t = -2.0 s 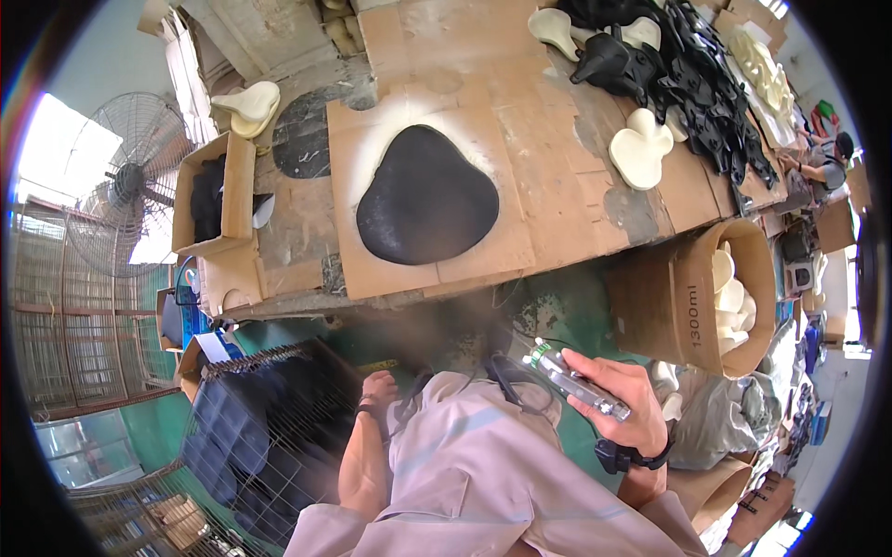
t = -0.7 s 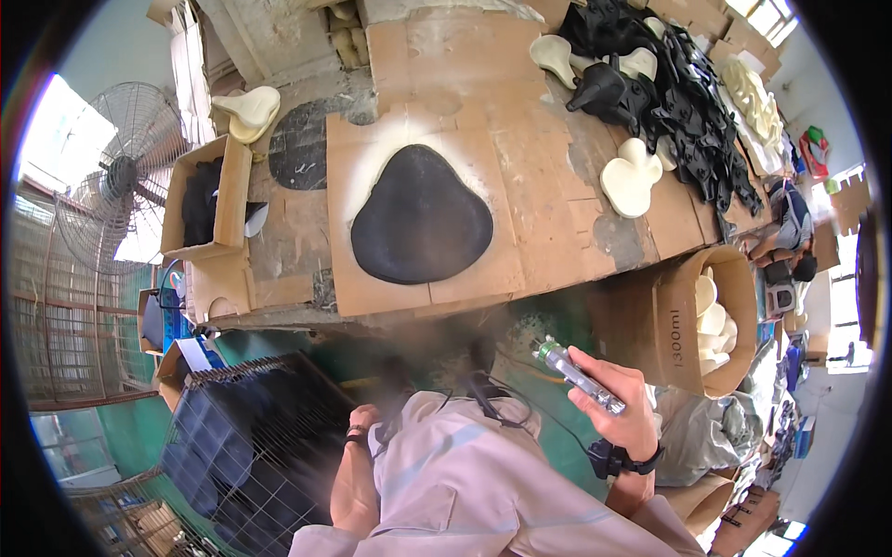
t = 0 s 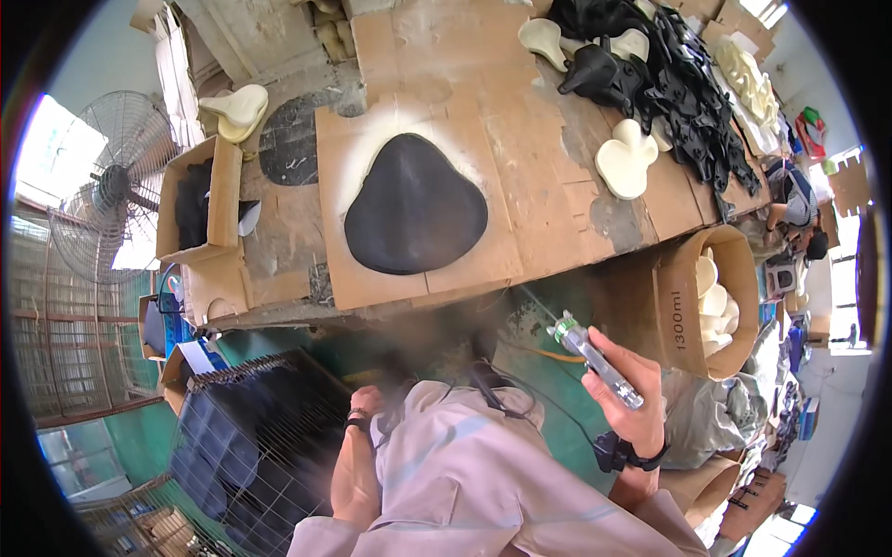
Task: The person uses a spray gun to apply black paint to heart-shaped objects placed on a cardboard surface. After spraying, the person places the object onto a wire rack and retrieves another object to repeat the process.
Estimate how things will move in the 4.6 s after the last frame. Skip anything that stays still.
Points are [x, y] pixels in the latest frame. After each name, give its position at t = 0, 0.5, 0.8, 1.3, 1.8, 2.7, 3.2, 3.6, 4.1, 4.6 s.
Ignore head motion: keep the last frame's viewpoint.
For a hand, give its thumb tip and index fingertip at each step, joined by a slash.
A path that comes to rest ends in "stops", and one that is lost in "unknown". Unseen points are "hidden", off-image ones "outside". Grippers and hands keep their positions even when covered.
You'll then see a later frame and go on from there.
silver spray gun: [595, 361] [592, 367] [577, 388] [604, 406] [596, 371] [485, 360] [389, 383] [339, 423] [409, 402] [595, 318]
black saddle cover: [414, 209] [414, 209] [414, 209] [415, 207] [417, 186] [207, 515] [127, 468] [204, 517] [200, 496] [200, 496]
left hand: [379, 394]/[381, 393] [375, 391]/[376, 386] [366, 357]/[365, 352] [365, 260]/[353, 250] [358, 199]/[359, 194] [219, 481]/[210, 468] [126, 505]/[120, 497] [213, 538]/[220, 536] [202, 481]/[199, 470] [347, 365]/[342, 356]
right hand: [586, 381]/[593, 332] [589, 387]/[595, 339] [575, 404]/[578, 360] [597, 421]/[609, 380] [592, 387]/[602, 348] [493, 377]/[474, 353] [403, 398]/[375, 372] [353, 435]/[328, 410] [420, 415]/[391, 385] [590, 336]/[592, 291]

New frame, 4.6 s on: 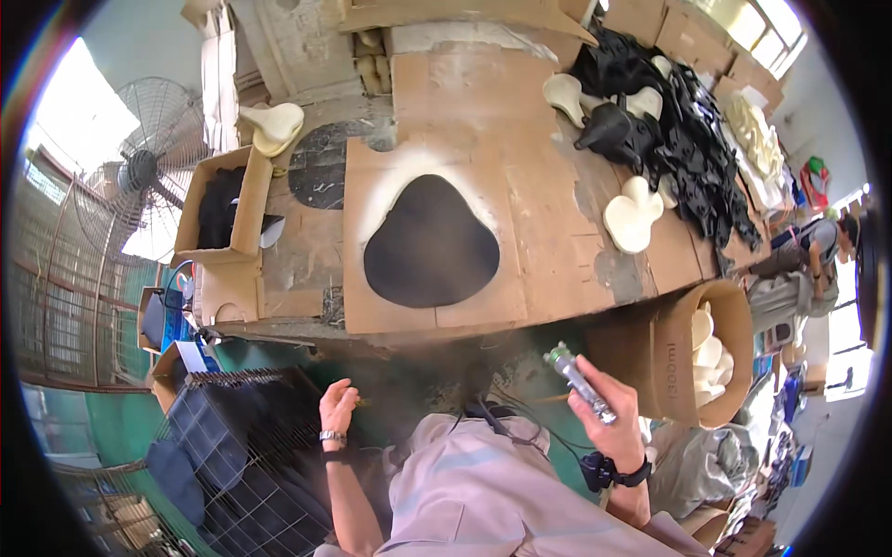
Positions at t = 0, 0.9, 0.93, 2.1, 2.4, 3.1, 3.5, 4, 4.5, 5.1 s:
silver spray gun: [580, 383] [604, 385] [608, 385] [562, 379] [595, 372] [582, 373] [582, 352] [577, 390] [612, 395] [568, 401]
left hand: [351, 390]/[348, 381] [375, 333]/[373, 319] [377, 324]/[377, 307] [355, 408]/[355, 402] [372, 432]/[370, 428] [373, 417]/[369, 411] [373, 413]/[370, 409] [377, 416]/[374, 409] [370, 399]/[370, 391] [374, 286]/[365, 280]
right hand: [573, 398]/[581, 359] [597, 403]/[601, 362] [599, 400]/[605, 361] [561, 398]/[559, 351] [587, 389]/[593, 349] [577, 389]/[579, 341] [572, 371]/[580, 323] [574, 408]/[577, 359] [606, 415]/[612, 364] [569, 418]/[573, 374]

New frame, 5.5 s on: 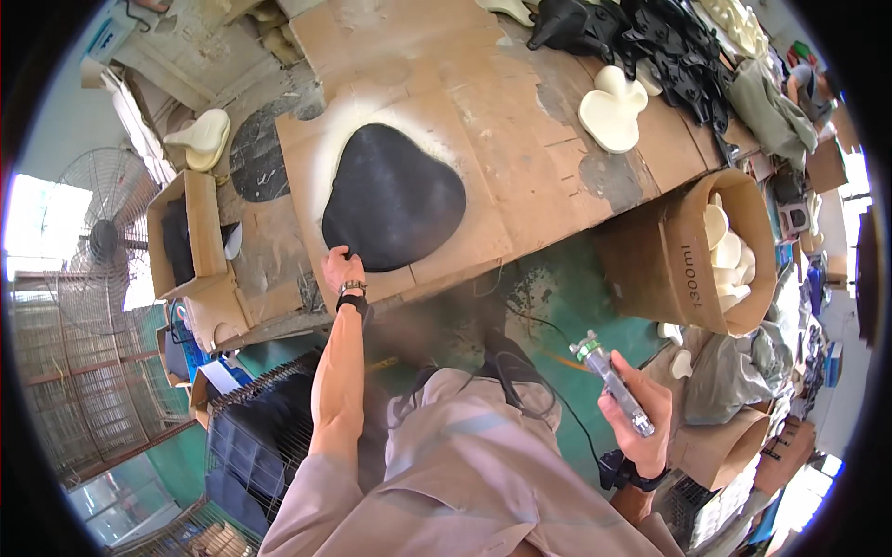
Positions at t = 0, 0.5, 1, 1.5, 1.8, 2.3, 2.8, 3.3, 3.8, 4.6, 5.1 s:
silver spray gun: [613, 384] [590, 355] [537, 325] [462, 371] [426, 425] [429, 444] [445, 433] [524, 388] [572, 334] [585, 365] [547, 391]
black saddle cover: [392, 201] [385, 171] [173, 444] outside outside [308, 555] [303, 556] [303, 556] [303, 556] hidden hidden
left hand: [354, 257]/[343, 249] [295, 191]/[298, 175] [225, 439]/[200, 409] outside outside [332, 556]/[340, 549] outside unknown
right hand: [604, 402]/[616, 355] [588, 374]/[592, 325] [547, 337]/[523, 307] [479, 381]/[442, 365] [443, 434]/[408, 420] [439, 452]/[413, 434] [458, 440]/[425, 422] [526, 401]/[513, 367] [576, 351]/[565, 319] [576, 385]/[584, 333] [553, 410]/[534, 361]

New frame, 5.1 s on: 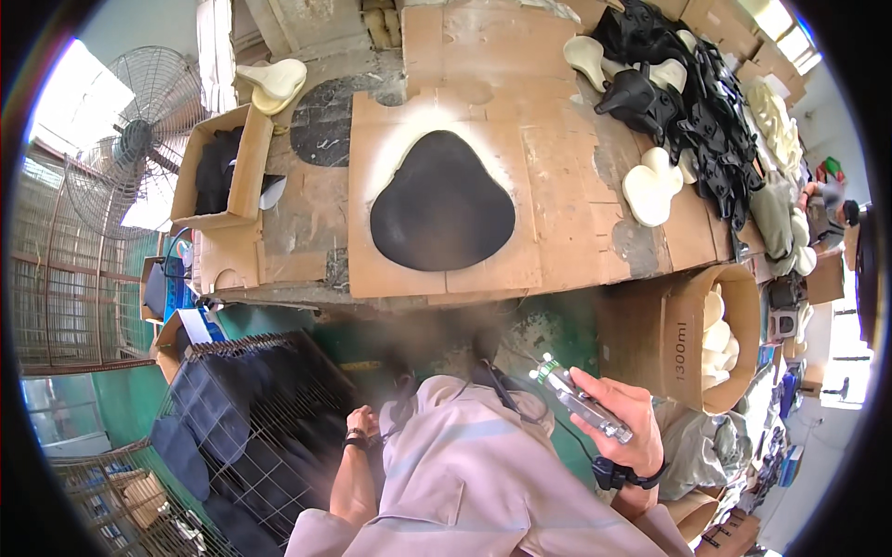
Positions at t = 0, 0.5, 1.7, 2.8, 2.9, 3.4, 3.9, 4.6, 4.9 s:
silver spray gun: [580, 400] [632, 396] [601, 385] [625, 378] [633, 380] [584, 400] [625, 419] [605, 394] [605, 375]
black saddle cover: [442, 206] [442, 206] [442, 206] [442, 206] [442, 206] [442, 206] [442, 206] [435, 205] [445, 188]
left hand: [367, 405]/[370, 406] [363, 372]/[365, 372] [367, 377]/[369, 376] [369, 363]/[369, 364] [368, 352]/[369, 353] [369, 263]/[365, 253] [390, 252]/[376, 241] [383, 230]/[378, 227] [362, 180]/[373, 160]
right hand: [578, 420]/[577, 370] [620, 412]/[634, 373] [600, 397]/[607, 348] [613, 397]/[631, 347] [622, 400]/[641, 352] [580, 416]/[594, 371] [610, 435]/[631, 393] [597, 410]/[612, 370] [598, 393]/[609, 349]

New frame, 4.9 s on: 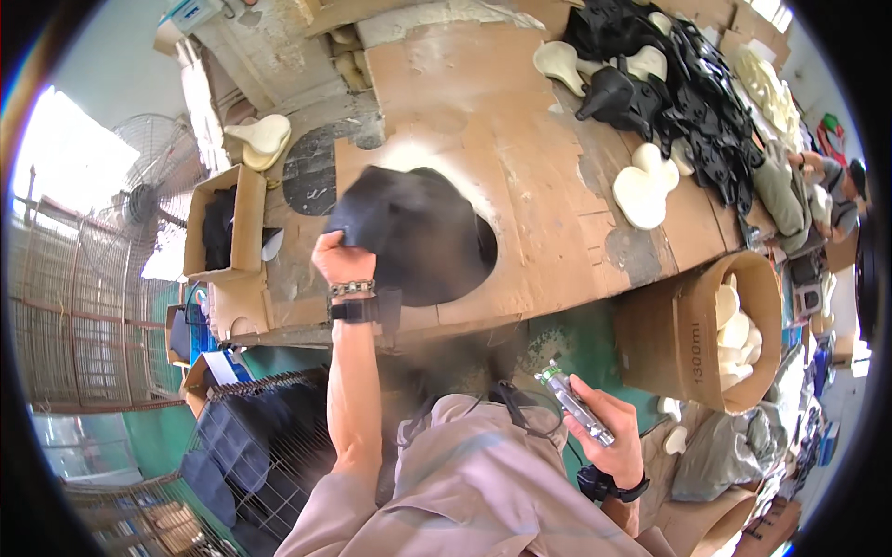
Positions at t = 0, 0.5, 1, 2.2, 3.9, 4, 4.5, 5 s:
silver spray gun: [574, 404] [517, 372] [425, 401] [433, 421] [580, 404] [565, 391] [556, 436] [555, 425]
black saddle cover: [407, 233] [200, 456] outside outside hidden hidden hidden hidden
left hand: [334, 234]/[343, 213] [232, 448]/[214, 422] outside [319, 435]/[308, 416] [379, 418]/[378, 413] [378, 421]/[379, 416] [386, 441]/[386, 438] [381, 419]/[383, 416]
right hand: [570, 422]/[576, 378] [522, 387]/[502, 358] [441, 407]/[412, 396] [446, 436]/[422, 407] [572, 418]/[582, 380] [556, 406]/[565, 365] [553, 450]/[556, 407] [549, 443]/[555, 401]

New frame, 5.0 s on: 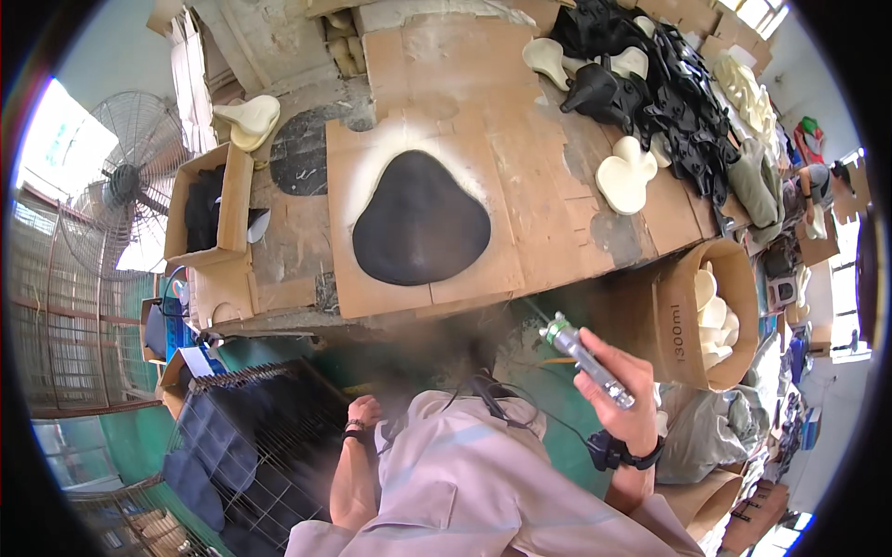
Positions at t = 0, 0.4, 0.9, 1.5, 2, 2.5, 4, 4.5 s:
silver spray gun: [587, 361] [599, 374] [590, 394] [620, 393] [627, 359] [626, 322] [424, 477] [359, 505]
black saddle cover: [420, 223] [420, 223] [420, 223] [420, 223] [422, 222] [437, 211] outside outside
left hand: [373, 400]/[376, 397] [376, 414]/[379, 414] [368, 355]/[367, 348] [380, 271]/[366, 263] [372, 268]/[363, 262] [369, 230]/[371, 223] outside outside
right hand: [580, 382]/[587, 334] [591, 394]/[597, 347] [586, 414]/[590, 370] [612, 414]/[621, 366] [621, 379]/[629, 332] [623, 340]/[624, 297] [444, 480]/[395, 466] [369, 511]/[335, 502]

